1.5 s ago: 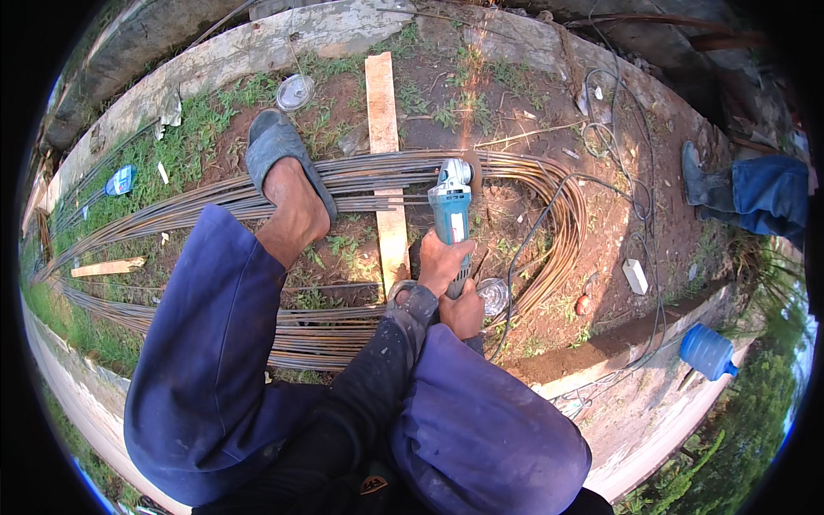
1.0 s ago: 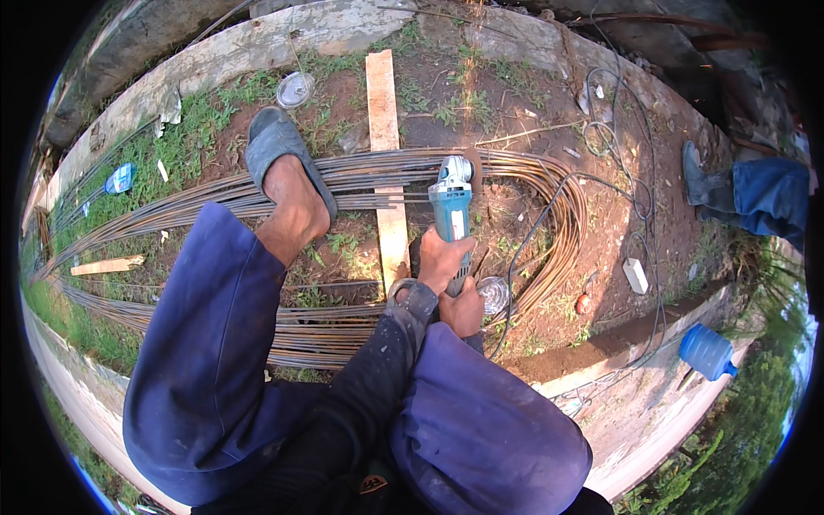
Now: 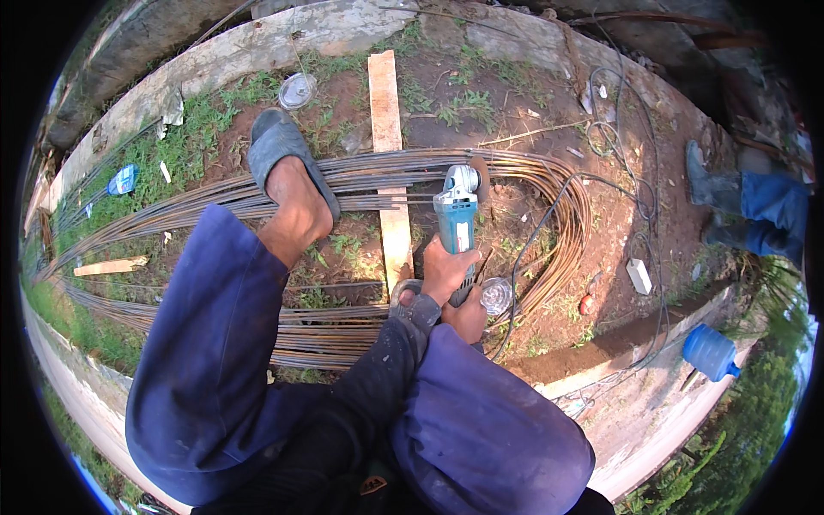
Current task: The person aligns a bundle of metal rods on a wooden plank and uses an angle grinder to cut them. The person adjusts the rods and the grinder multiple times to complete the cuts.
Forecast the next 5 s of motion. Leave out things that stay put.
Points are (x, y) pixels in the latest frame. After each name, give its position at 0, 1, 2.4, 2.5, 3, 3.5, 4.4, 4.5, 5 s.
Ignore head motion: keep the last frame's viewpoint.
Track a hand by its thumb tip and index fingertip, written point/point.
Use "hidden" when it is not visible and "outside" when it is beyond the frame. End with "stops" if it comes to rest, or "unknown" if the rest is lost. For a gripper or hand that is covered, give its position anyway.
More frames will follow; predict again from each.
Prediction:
right hand: (442, 293)/(465, 293) (443, 312)/(461, 311) (437, 308)/(460, 309) (439, 305)/(461, 305) unknown

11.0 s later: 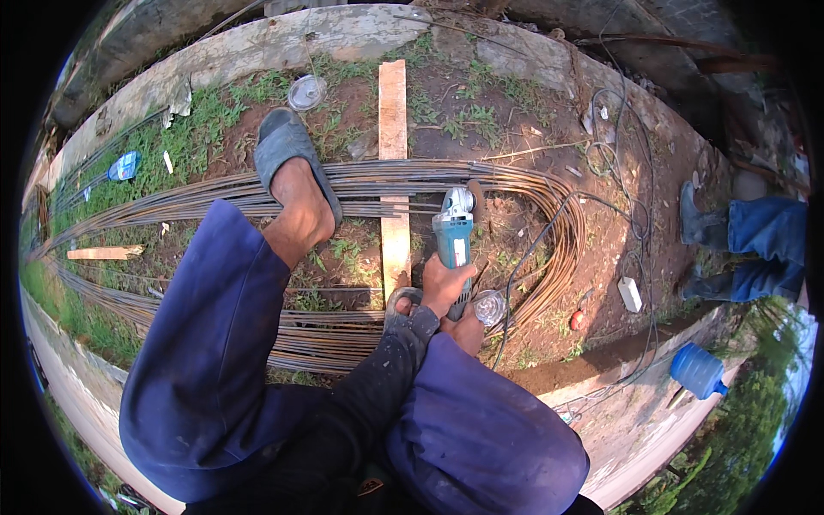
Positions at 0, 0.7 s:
teal angle grinder: (453, 242) (473, 269)
left hand: (472, 267)/(460, 263) (489, 291)/(478, 280)
right hand: (439, 312)/(461, 311) (451, 331)/(481, 323)

